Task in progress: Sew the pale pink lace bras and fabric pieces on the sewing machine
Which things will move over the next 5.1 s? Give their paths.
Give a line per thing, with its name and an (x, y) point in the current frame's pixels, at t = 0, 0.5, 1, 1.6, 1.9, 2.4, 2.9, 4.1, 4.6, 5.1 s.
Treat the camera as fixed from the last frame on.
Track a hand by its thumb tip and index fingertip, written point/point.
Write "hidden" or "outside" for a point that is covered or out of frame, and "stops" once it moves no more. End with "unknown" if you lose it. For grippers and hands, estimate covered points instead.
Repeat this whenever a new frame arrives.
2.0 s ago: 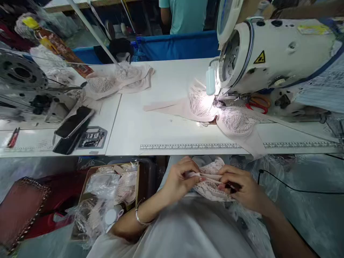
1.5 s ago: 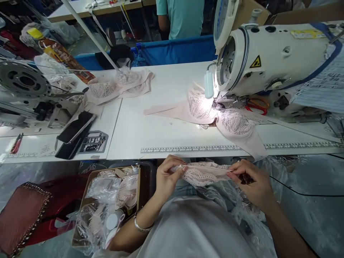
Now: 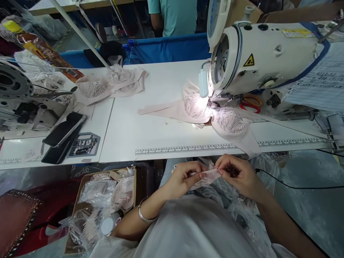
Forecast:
pale pink lace bra: (207, 177) (206, 177) (204, 176) (205, 174) (205, 174) (206, 174) (205, 174) (204, 172) (197, 172) (194, 168)
orange thread snips with black blades: (232, 171) (227, 172) (227, 169) (223, 168) (223, 168) (222, 165) (219, 169) (226, 167) (253, 168) (236, 161)
left hand: (207, 173)/(198, 180) (214, 172)/(209, 177) (214, 165)/(209, 171) (210, 166)/(208, 170) (209, 166)/(209, 169) (212, 168)/(210, 171) (212, 166)/(209, 171) (202, 169)/(198, 168) (175, 164)/(172, 165) (175, 165)/(170, 165)
right hand: (218, 168)/(222, 173) (212, 170)/(216, 169) (229, 164)/(219, 174) (211, 165)/(212, 166) (211, 164)/(211, 167) (212, 161)/(215, 167) (212, 165)/(209, 167) (213, 161)/(214, 167) (235, 162)/(236, 165) (219, 157)/(222, 161)

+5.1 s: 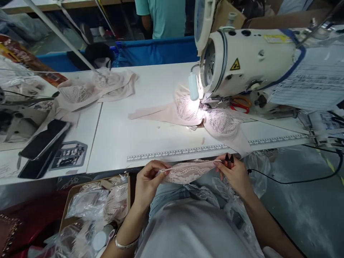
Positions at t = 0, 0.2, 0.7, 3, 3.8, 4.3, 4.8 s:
pale pink lace bra: (189, 172) (192, 171) (191, 173) (169, 172) stops
orange thread snips with black blades: (230, 162) (235, 160) (242, 160) (210, 149) (217, 129) (220, 119) (216, 120)
left hand: (169, 170)/(165, 171) (169, 168)/(165, 168) (170, 171)/(165, 172) (96, 129)/(85, 118) (196, 121)/(196, 124) (193, 119)/(199, 117) (190, 114)/(197, 116)
right hand: (214, 159)/(216, 163) (218, 159)/(219, 161) (226, 162)/(230, 165) (207, 146)/(199, 141) (217, 110)/(217, 108) (219, 116)/(206, 113) (217, 118)/(203, 113)

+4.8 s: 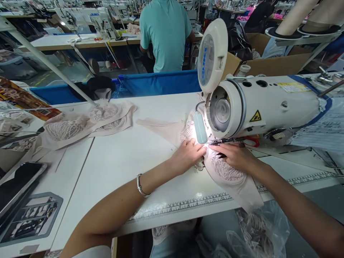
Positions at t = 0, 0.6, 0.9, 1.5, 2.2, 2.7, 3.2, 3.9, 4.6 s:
pale pink lace bra: (206, 152) (205, 150) (205, 150) (207, 150) (204, 150) (201, 149) (196, 145) (195, 143) (191, 139)
left hand: (195, 150)/(202, 151) (195, 147)/(199, 150) (194, 146)/(199, 148) (210, 166)/(207, 150) (198, 152)/(205, 150) (208, 162)/(210, 156) (205, 155)/(208, 154) (202, 151)/(203, 153) (204, 154)/(200, 149)

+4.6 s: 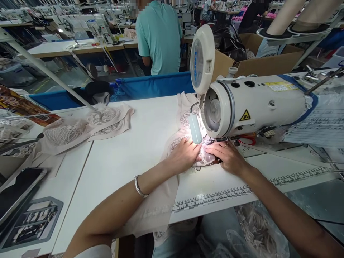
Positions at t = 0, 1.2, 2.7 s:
pale pink lace bra: (188, 139) (182, 128) (179, 120)
pale pink lace bra: (88, 124) (88, 124) (25, 136)
left hand: (201, 154)/(198, 149) (194, 148)/(203, 147) (64, 123)/(62, 128)
right hand: (216, 152)/(204, 151) (224, 151)/(208, 152) (227, 172)/(217, 169)

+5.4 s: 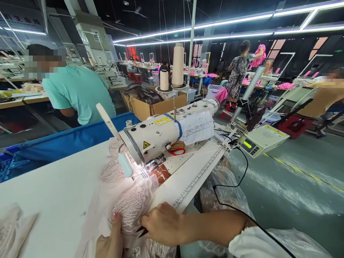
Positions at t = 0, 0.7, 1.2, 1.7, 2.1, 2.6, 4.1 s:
pale pink lace bra: (137, 222) (166, 212) (167, 197) (172, 200) (171, 201) (171, 202) (159, 198)
orange thread snips with black blades: (144, 231) (168, 198) (159, 171) (157, 181) (156, 182) (156, 182) (156, 178)
right hand: (138, 241)/(145, 227) (166, 202)/(168, 203) (153, 174)/(157, 176) (158, 177)/(154, 177) (158, 178)/(150, 175) (159, 177)/(150, 174) (157, 175)/(153, 178)

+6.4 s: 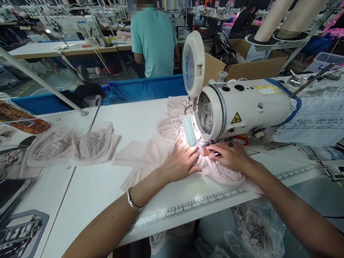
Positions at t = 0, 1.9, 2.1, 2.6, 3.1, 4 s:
pale pink lace bra: (172, 120) hidden (138, 119) (127, 120) (34, 143) outside
pale pink lace bra: (204, 161) (203, 154) stops
orange thread snips with black blades: hidden (210, 178) (191, 179) (165, 141) (186, 154) outside

